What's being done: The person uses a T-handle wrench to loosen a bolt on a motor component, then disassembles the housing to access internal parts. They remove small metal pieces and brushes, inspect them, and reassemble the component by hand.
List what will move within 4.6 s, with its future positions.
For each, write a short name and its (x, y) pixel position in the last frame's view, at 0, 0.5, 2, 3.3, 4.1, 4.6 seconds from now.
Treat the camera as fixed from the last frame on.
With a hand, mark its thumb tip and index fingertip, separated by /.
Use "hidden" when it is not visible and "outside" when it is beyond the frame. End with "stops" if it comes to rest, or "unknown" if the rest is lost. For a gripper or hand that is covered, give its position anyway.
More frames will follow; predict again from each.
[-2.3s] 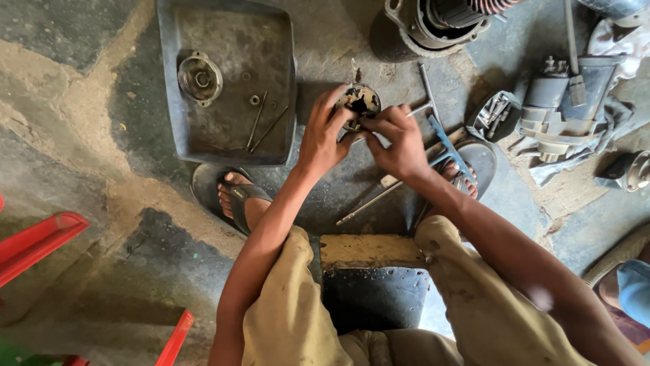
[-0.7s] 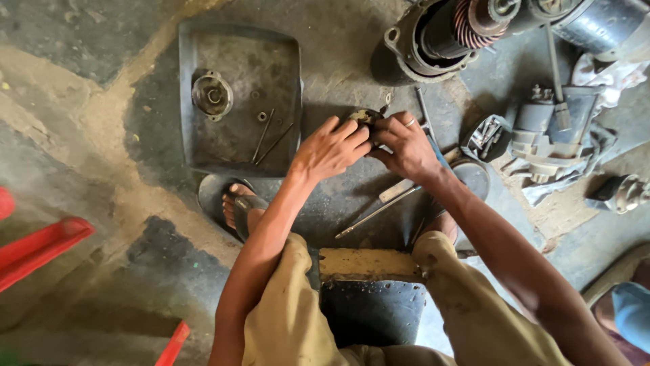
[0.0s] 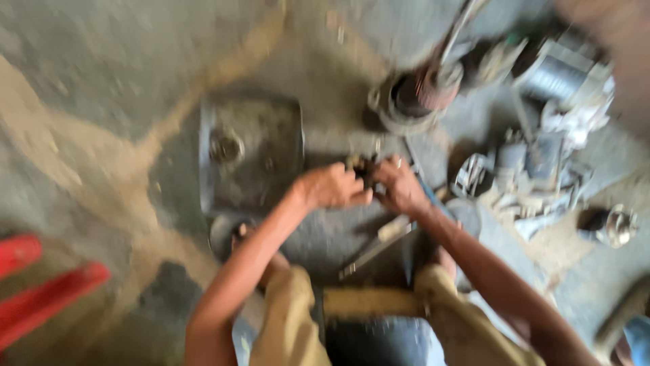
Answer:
round metal brush holder assembly: (364, 174) (361, 164) (351, 167) (351, 166) (357, 169) (358, 171)
left hand: (356, 193)/(363, 193) (343, 175)/(357, 167) (350, 177)/(360, 167) (350, 181)/(361, 168) (348, 189)/(360, 177) (351, 189)/(362, 178)
right hand: (370, 195)/(365, 178) (360, 186)/(362, 166) (358, 160)/(350, 152) (346, 155)/(342, 149) (373, 165)/(368, 152) (369, 169)/(370, 160)

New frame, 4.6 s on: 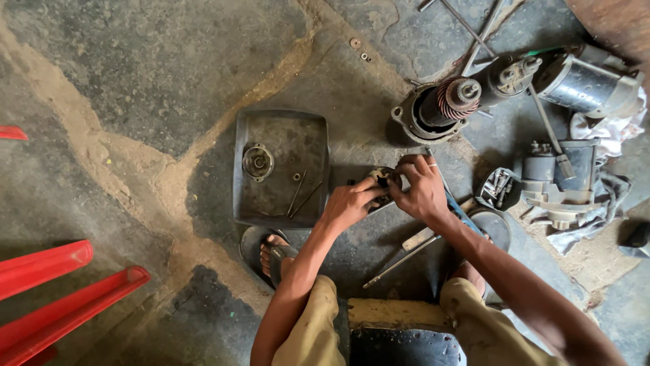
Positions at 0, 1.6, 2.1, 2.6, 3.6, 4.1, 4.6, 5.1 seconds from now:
round metal brush holder assembly: (382, 185) (369, 163) (368, 164) (373, 164) (373, 176) (369, 177) (369, 178) (379, 182)
left hand: (375, 203)/(386, 192) (360, 179)/(376, 167) (360, 177)/(377, 168) (374, 181)/(388, 162) (372, 188)/(384, 175) (363, 183)/(381, 177) (369, 179)/(385, 176) (373, 181)/(394, 176)
right hand: (393, 183)/(394, 174) outside/(470, 353) (451, 326)/(447, 318) (460, 347)/(437, 327) (365, 181)/(361, 153) (362, 191)/(362, 164) (365, 188)/(367, 171) (365, 192)/(373, 169)

